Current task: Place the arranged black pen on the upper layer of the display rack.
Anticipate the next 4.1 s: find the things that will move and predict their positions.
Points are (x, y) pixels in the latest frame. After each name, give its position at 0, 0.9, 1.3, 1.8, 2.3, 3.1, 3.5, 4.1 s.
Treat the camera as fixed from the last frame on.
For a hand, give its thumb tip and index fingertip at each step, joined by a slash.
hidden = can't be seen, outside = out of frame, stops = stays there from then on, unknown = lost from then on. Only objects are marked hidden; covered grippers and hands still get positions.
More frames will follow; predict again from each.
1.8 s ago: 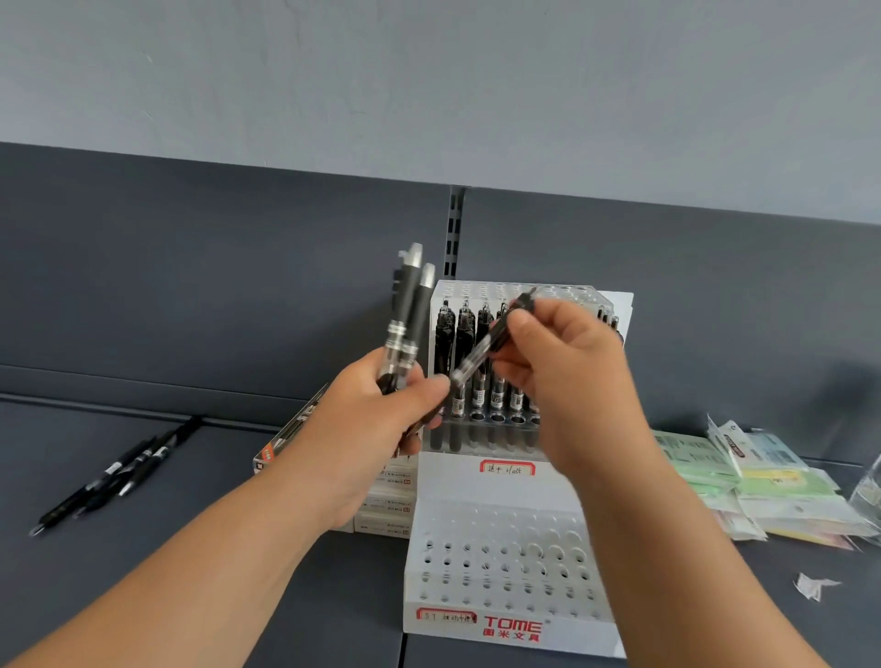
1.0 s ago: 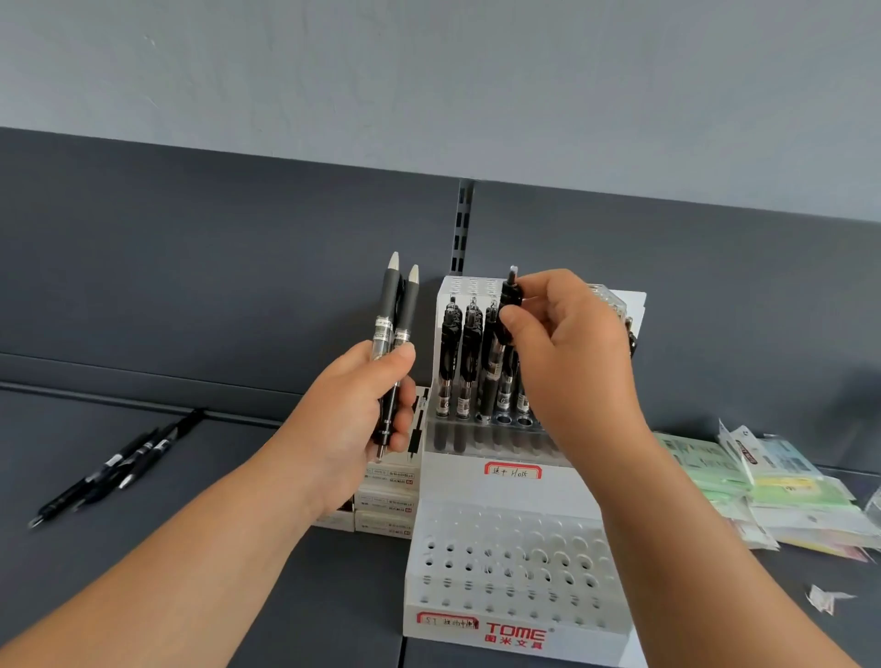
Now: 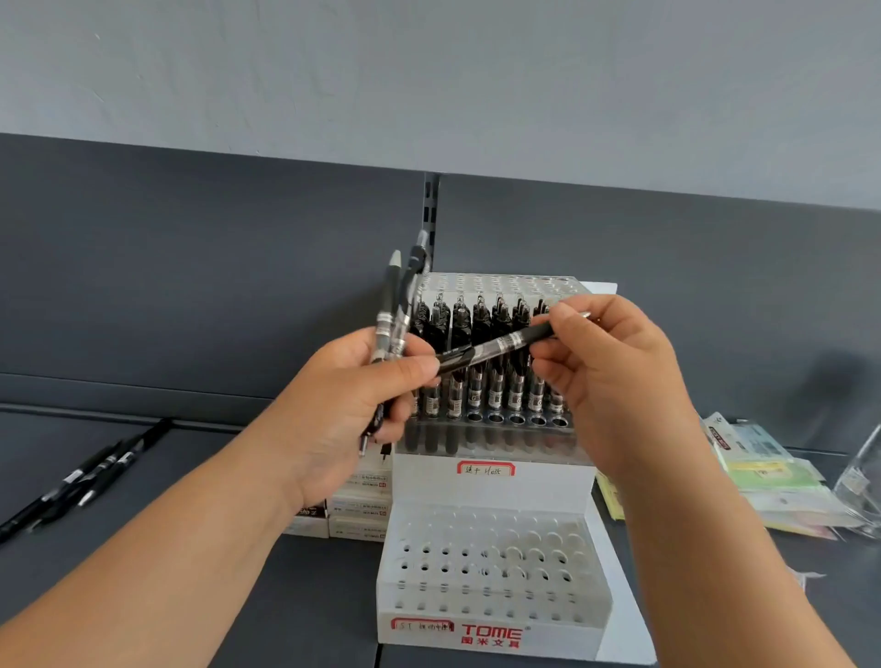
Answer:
black gel pen: (498, 346) (502, 322) (477, 364) stops
black gel pen: (407, 310) (386, 293) (395, 308) (456, 336) (554, 333) (501, 371) stops
black gel pen: (383, 337) (365, 310) (374, 325) (412, 340) (401, 322) (458, 352) (486, 366) (563, 326)
left hand: (436, 368)/(436, 360) (392, 309)/(412, 335) (397, 343)/(403, 353) (439, 362)/(452, 364) (421, 336)/(448, 340) (438, 357)/(444, 366) (412, 292)/(471, 356) (465, 457)/(464, 419)
right hand: (550, 312)/(553, 314) (517, 289)/(508, 293) (482, 344)/(480, 354) (503, 321)/(499, 338) (576, 274)/(561, 283) (525, 335)/(526, 314) (506, 370)/(489, 349) (562, 320)/(559, 322)

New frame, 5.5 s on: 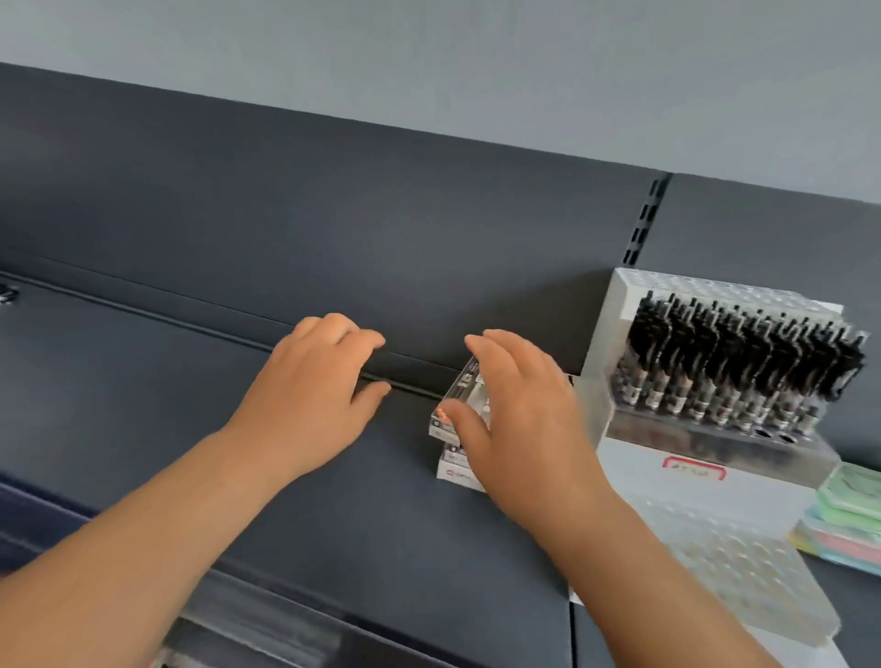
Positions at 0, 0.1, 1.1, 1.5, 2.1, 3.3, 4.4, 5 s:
black gel pen: hidden hidden (315, 380) (309, 396) (323, 384) (803, 368) (818, 388) (829, 387)
black gel pen: hidden hidden (291, 380) (282, 380) (327, 370) (699, 339) (808, 366) (854, 421)
black gel pen: hidden hidden (276, 379) (270, 375) (287, 384) (670, 386) (768, 398) (824, 395)
left hand: (386, 380)/(379, 334) (334, 374)/(329, 330) (277, 395)/(272, 383) (269, 391)/(260, 389) (341, 384)/(339, 383) (681, 344)/(676, 372) (766, 378)/(770, 374) (822, 385)/(806, 380)
right hand: (450, 404)/(473, 345) (397, 408)/(422, 349) (306, 398)/(317, 402) (320, 412)/(333, 395) (329, 413)/(325, 402) (820, 313)/(815, 319) (807, 364)/(801, 378) (871, 453)/outside

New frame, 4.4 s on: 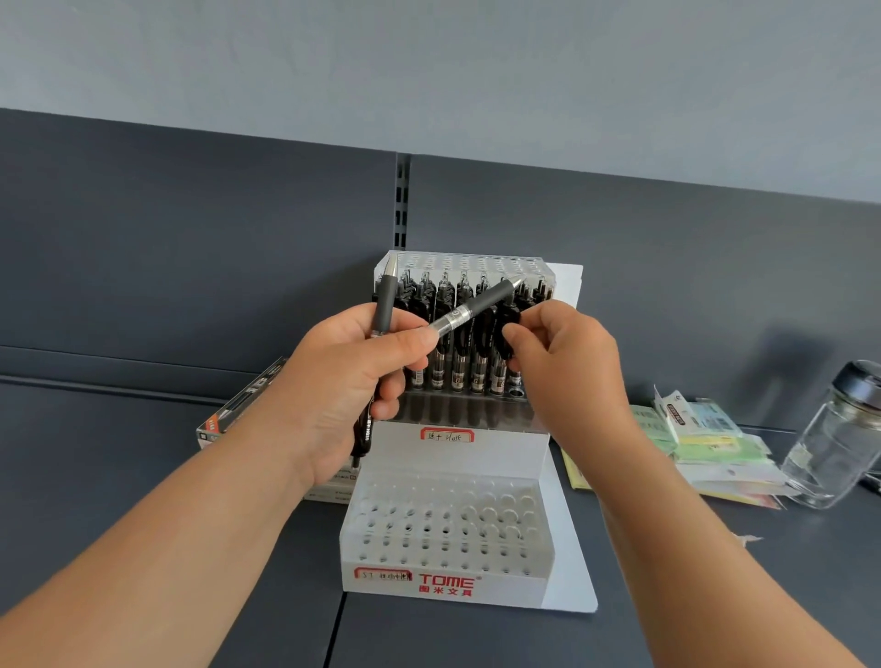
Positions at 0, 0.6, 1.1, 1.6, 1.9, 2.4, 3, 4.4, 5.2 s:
black gel pen: (449, 322) (505, 366) (552, 356) (535, 332) (522, 342) (522, 341) (523, 340) (523, 340) hidden
black gel pen: (374, 358) (410, 346) (441, 367) (440, 375) (457, 372) (533, 346) (604, 310) (544, 342) hidden
left hand: (432, 339)/(432, 335) (473, 338)/(461, 335) (488, 324)/(494, 343) (454, 339)/(479, 343) (462, 336)/(482, 329) (497, 305)/(499, 327) (469, 411)/(465, 376) (463, 417)/(460, 380) (298, 405)/(265, 322)
right hand: (509, 321)/(509, 335) (548, 393)/(547, 395) (549, 328)/(548, 334) (543, 309)/(540, 321) (525, 334)/(523, 342) (533, 369)/(539, 332) (624, 271)/(625, 269) (554, 331)/(557, 328) (359, 377)/(375, 295)

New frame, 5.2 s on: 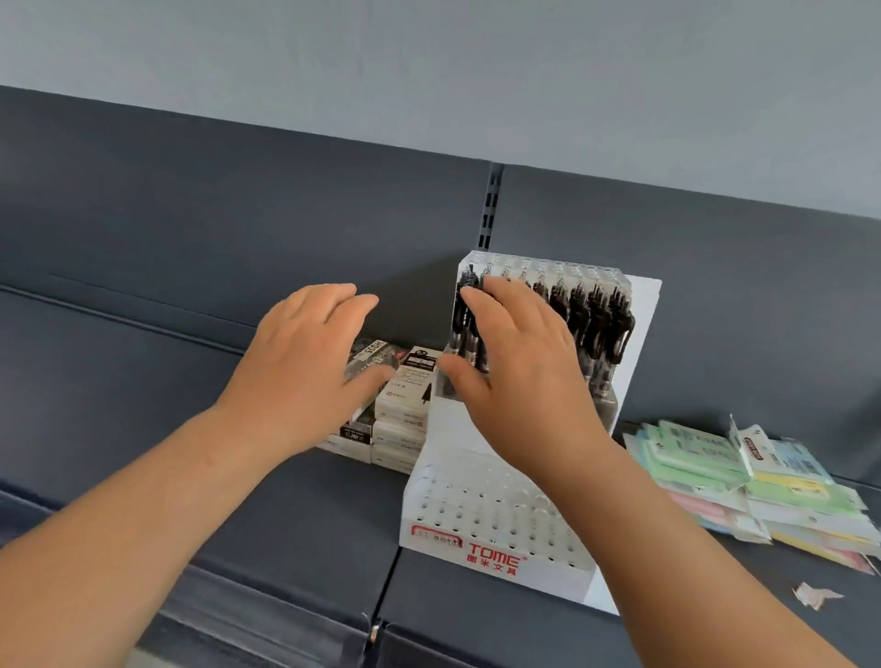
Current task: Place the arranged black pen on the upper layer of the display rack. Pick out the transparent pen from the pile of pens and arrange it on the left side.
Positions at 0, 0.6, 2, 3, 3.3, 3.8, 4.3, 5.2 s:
left hand: (386, 368)/(368, 295) (14, 355)/outside outside outside outside outside outside outside
right hand: (442, 349)/(463, 281) (92, 347)/(138, 280) outside outside outside outside outside outside

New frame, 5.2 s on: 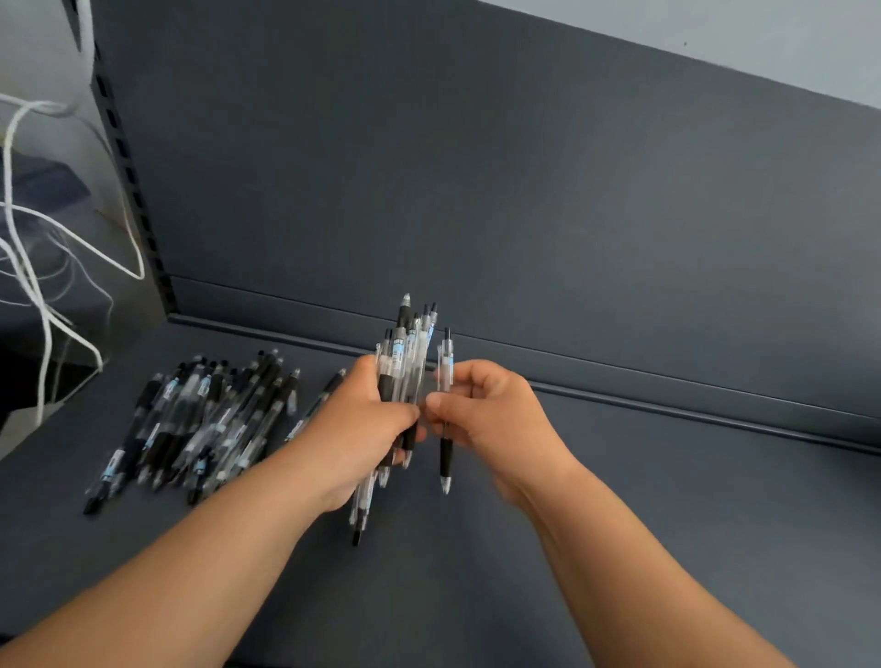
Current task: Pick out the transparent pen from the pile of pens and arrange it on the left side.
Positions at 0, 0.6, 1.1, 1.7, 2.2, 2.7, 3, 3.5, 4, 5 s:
bunch of transparent pens: (394, 399) (669, 461) outside outside outside outside outside outside outside outside
transparent pen with black grip: (446, 410) (847, 519) outside outside outside outside outside outside outside outside
left hand: (416, 408)/(418, 374) (698, 466)/(687, 431) outside outside outside outside outside outside outside outside
right hand: (426, 402)/(426, 386) (748, 459)/(737, 430) outside outside outside outside outside outside outside outside

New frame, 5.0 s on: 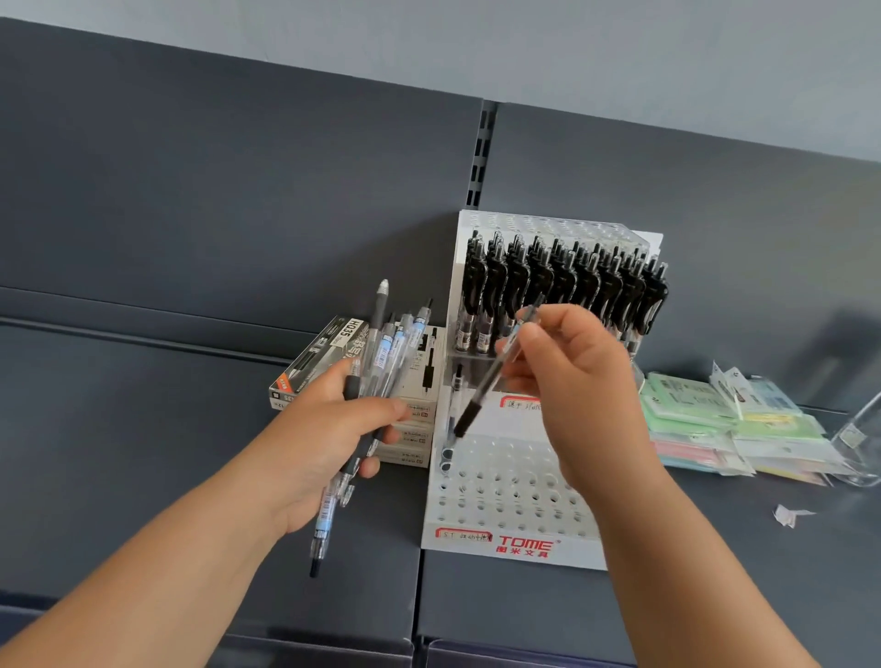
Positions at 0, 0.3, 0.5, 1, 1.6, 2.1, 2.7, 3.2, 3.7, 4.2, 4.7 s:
bunch of transparent pens: (368, 402) (375, 398) (371, 398) (359, 397) (374, 407) (386, 401) (429, 395) (452, 397) (425, 393) (439, 410) (436, 400)
transparent pen with black grip: (496, 369) (495, 385) (474, 421) (484, 432) stops
transparent pen with black grip: hidden (422, 369) (423, 369) (430, 353) (494, 362) (501, 415) (512, 429) stops
transparent pen with black grip: hidden hidden hidden hidden hidden hidden (485, 379) (518, 386) (543, 397) (519, 430) (519, 430)
transparent pen with black grip: hidden hidden hidden hidden hidden hidden (471, 352) (492, 360) (453, 360) (499, 390) (565, 380)
left hand: (409, 404)/(410, 370) (413, 405)/(418, 370) (409, 404)/(412, 372) (413, 406)/(406, 369) (423, 397)/(423, 378) (430, 389)/(429, 374) (470, 385)/(482, 368) (496, 399)/(504, 384) (463, 389)/(465, 374) (489, 412)/(485, 397) (484, 383)/(483, 386)
right hand: (528, 327)/(512, 334) (510, 348)/(503, 361) (486, 382)/(480, 389) (472, 333)/(466, 332) (523, 326)/(512, 342) (510, 383)/(506, 396) (512, 346)/(510, 334) (540, 358)/(540, 359) (554, 359)/(552, 356) (539, 351)/(526, 356) (618, 340)/(597, 339)

